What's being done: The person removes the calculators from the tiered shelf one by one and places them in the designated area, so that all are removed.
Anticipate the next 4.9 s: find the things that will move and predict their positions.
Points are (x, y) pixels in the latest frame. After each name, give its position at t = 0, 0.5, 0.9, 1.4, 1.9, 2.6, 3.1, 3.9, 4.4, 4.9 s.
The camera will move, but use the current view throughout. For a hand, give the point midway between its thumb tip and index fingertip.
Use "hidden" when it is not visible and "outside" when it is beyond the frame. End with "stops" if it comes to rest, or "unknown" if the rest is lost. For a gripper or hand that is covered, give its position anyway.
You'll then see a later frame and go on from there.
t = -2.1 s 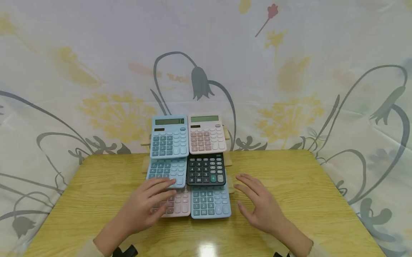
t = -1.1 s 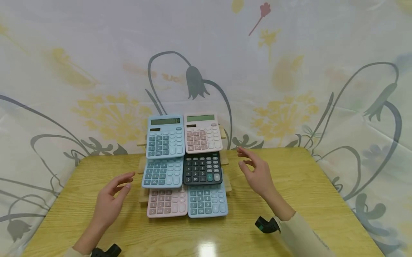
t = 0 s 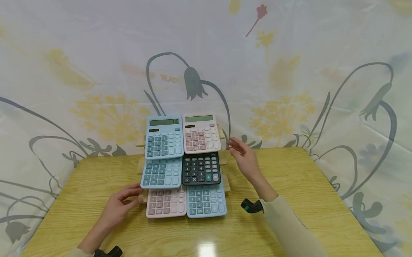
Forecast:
pale pink calculator: (202, 133) (202, 133) (202, 133) (201, 134) (202, 134) (202, 135) (205, 137) (219, 140) (233, 140) (248, 142)
right hand: (232, 143) (225, 139) (221, 140) (220, 140) (219, 140) (222, 141) (224, 144) (238, 149) (252, 149) (264, 151)

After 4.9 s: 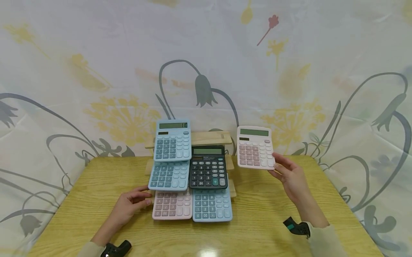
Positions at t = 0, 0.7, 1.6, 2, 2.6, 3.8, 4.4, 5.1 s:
pale pink calculator: (256, 148) (262, 154) (256, 166) (254, 170) (251, 172) (248, 171) stops
right hand: (272, 157) (277, 163) (274, 173) (272, 177) (269, 178) (265, 178) stops

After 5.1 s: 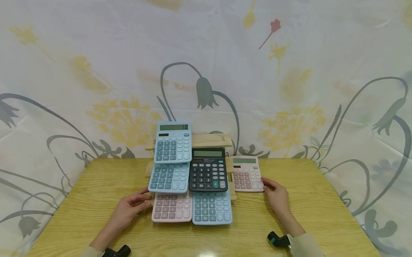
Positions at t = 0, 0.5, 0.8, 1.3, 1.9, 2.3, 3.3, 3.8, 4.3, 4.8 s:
right hand: (265, 181) (268, 178) (268, 170) (255, 165) (237, 160) (223, 156) (200, 152) (195, 152) (193, 152) (191, 151)

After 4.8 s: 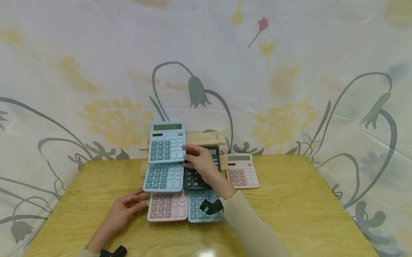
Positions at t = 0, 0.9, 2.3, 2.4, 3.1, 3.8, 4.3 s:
light blue calculator: (167, 141) (167, 141) (177, 142) (178, 142) (201, 142) (227, 137) (244, 136)
right hand: (185, 151) (185, 151) (196, 151) (198, 151) (218, 152) (244, 148) (260, 147)

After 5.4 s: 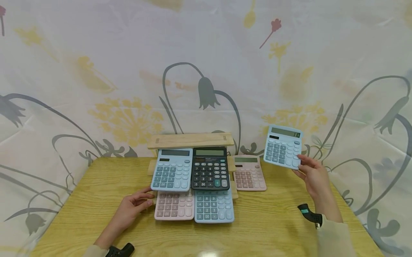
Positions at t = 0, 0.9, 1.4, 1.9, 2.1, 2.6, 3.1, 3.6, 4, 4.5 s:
light blue calculator: (283, 147) (285, 162) (279, 170) stops
right hand: (297, 158) (299, 173) (299, 178) (298, 179) (297, 180) (298, 180) (298, 181) (298, 181) (299, 178) (296, 173)

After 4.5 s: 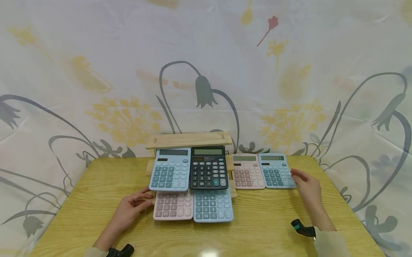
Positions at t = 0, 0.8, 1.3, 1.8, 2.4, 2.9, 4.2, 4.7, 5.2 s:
black calculator: (209, 167) (209, 167) (209, 167) (209, 167) (209, 167) (208, 167) (216, 168) (225, 166) (238, 164)
right hand: (294, 171) (271, 170) (254, 174) (239, 177) (229, 179) (226, 177) (235, 176) (244, 175) (257, 173)

